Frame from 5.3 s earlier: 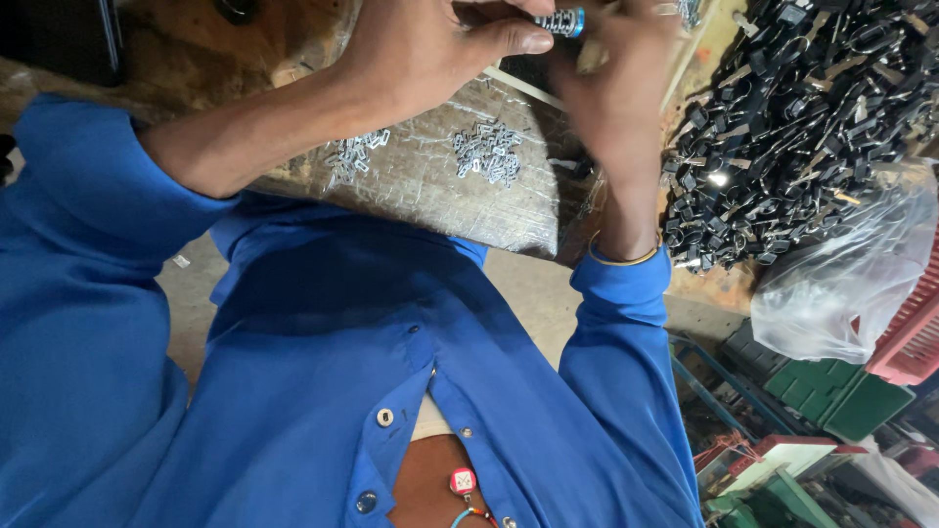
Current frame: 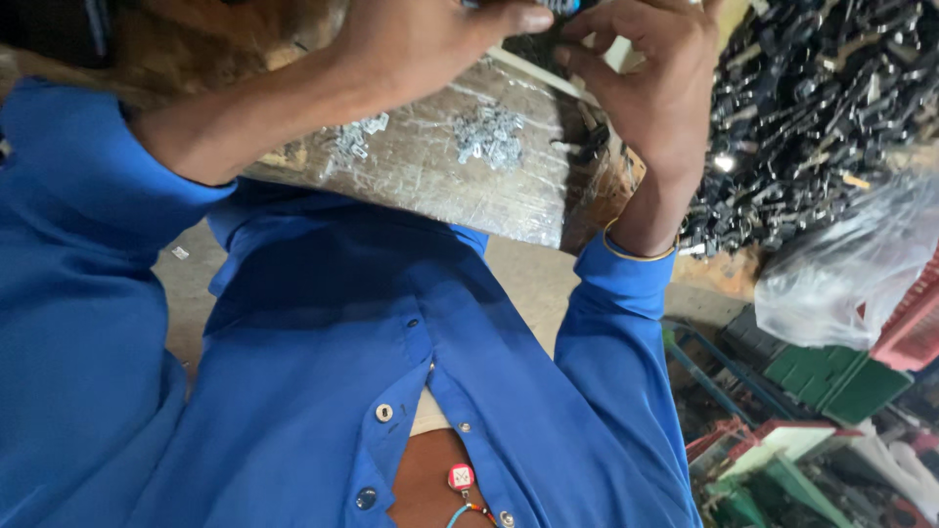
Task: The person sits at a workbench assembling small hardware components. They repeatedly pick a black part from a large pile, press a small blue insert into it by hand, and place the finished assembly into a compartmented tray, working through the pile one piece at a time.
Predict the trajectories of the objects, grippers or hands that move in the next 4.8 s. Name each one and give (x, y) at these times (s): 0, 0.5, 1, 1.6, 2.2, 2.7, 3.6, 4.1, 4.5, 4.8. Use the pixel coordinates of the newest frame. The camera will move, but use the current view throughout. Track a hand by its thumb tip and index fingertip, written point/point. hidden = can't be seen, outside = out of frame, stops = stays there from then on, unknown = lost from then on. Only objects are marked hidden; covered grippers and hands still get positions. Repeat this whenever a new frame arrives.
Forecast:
metal lock cylinder with blue end: hidden hidden (446, 89) (395, 188) (438, 201) (438, 198) (441, 201) (450, 210) (455, 225) (440, 211)
right hand: (583, 54)/(589, 36) (561, 177)/(574, 161) (408, 174)/(420, 142) (427, 224)/(423, 208) (457, 210)/(476, 188) (453, 206)/(476, 188) (468, 220)/(474, 216) (461, 221)/(487, 207) (524, 227)/(525, 225) (499, 238)/(513, 226)

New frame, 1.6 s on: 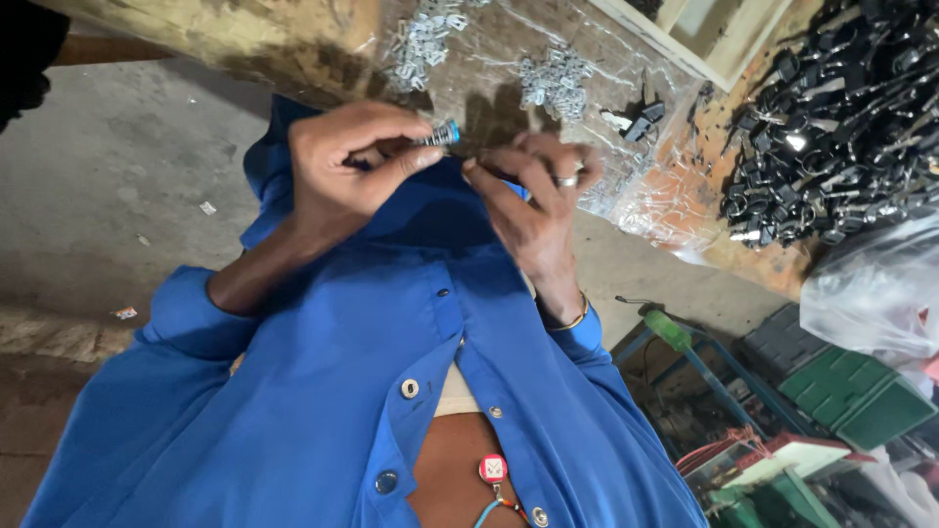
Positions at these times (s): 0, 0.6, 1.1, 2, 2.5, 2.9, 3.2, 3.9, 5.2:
metal lock cylinder with blue end: (439, 136) (484, 158) (485, 154) (486, 158) (497, 169) (501, 187) (484, 170) (496, 163) (477, 139)
left hand: (428, 146)/(421, 125) (471, 174)/(469, 149) (472, 171)/(469, 147) (477, 178)/(469, 152) (480, 188)/(482, 169) (486, 202)/(487, 179) (469, 187)/(466, 165) (478, 182)/(478, 159) (466, 157)/(460, 135)
right hand: (468, 184)/(467, 164) (504, 171)/(530, 146) (500, 165)/(529, 146) (515, 183)/(523, 178) (507, 184)/(540, 169) (577, 198)/(579, 194) (544, 210)/(562, 196) (505, 175)/(534, 163) (488, 163)/(499, 156)

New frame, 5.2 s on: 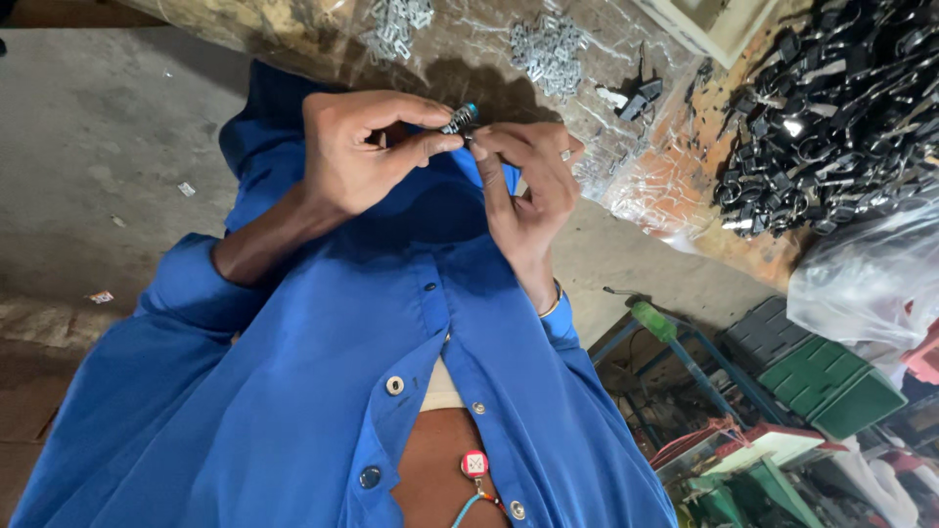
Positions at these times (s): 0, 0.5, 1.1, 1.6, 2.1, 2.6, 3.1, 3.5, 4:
metal lock cylinder with blue end: (461, 119) (428, 110) (454, 114) (473, 115) (476, 114) (455, 106) (458, 109) (461, 109) (484, 132)
left hand: (449, 138)/(443, 114) (420, 124)/(410, 99) (438, 132)/(434, 106) (458, 136)/(455, 108) (451, 139)/(457, 114) (444, 123)/(437, 99) (445, 128)/(439, 101) (448, 133)/(441, 104) (459, 152)/(460, 140)
right hand: (472, 145)/(484, 138) (436, 123)/(439, 81) (526, 123)/(531, 113) (483, 138)/(484, 125) (473, 148)/(485, 133) (482, 157)/(499, 137) (485, 153)/(497, 147) (469, 137)/(482, 128) (474, 154)/(508, 115)

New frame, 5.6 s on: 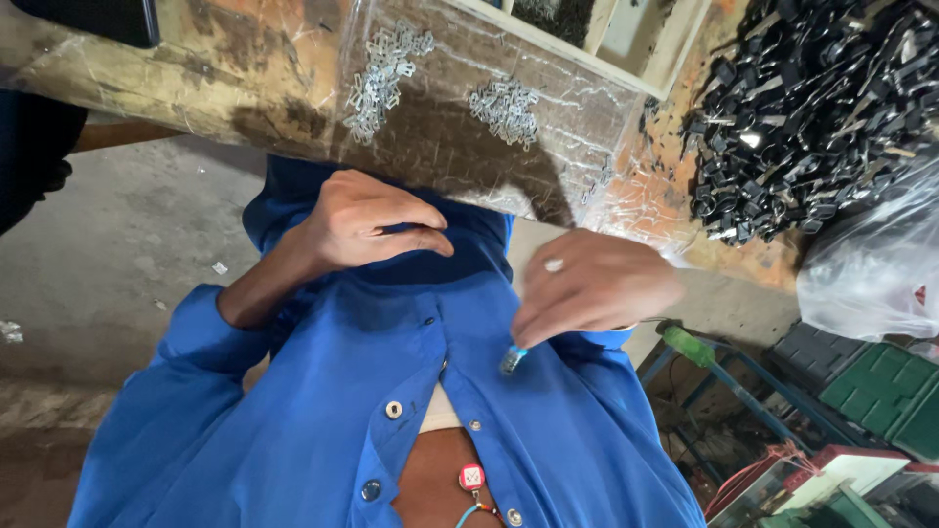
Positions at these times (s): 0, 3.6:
left hand: (443, 244)/(433, 220) outside
right hand: (556, 323)/(531, 329) outside

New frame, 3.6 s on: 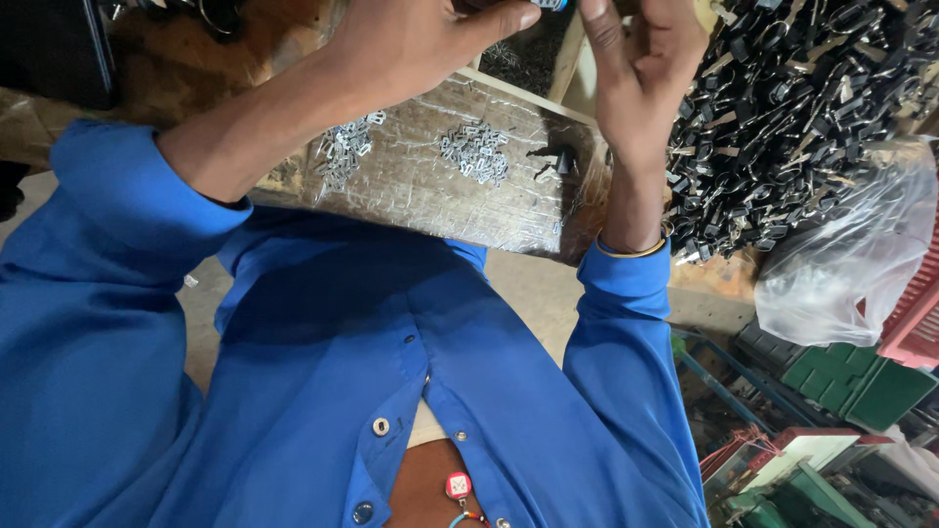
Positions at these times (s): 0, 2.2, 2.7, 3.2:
right hand: (582, 0)/outside (577, 12)/(567, 13) (558, 14)/(553, 8) (545, 28)/(560, 8)

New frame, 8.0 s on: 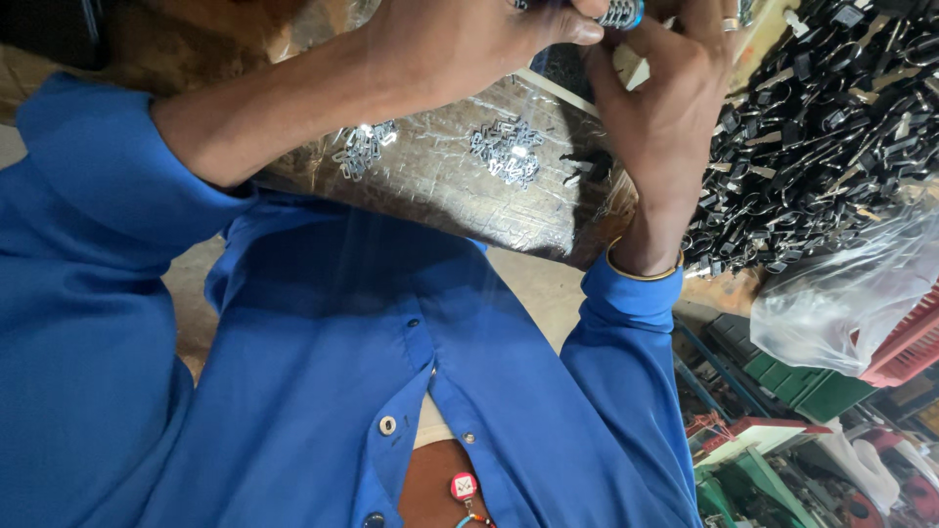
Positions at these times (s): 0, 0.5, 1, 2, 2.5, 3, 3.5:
metal lock cylinder with blue end: hidden hidden (612, 13) (615, 27) (554, 57) (473, 98) (370, 201)
right hand: (597, 51)/(624, 50) (608, 38)/(634, 3) outside (670, 43)/(678, 46) (582, 189)/(605, 188) (395, 192)/(426, 137) (409, 232)/(422, 197)

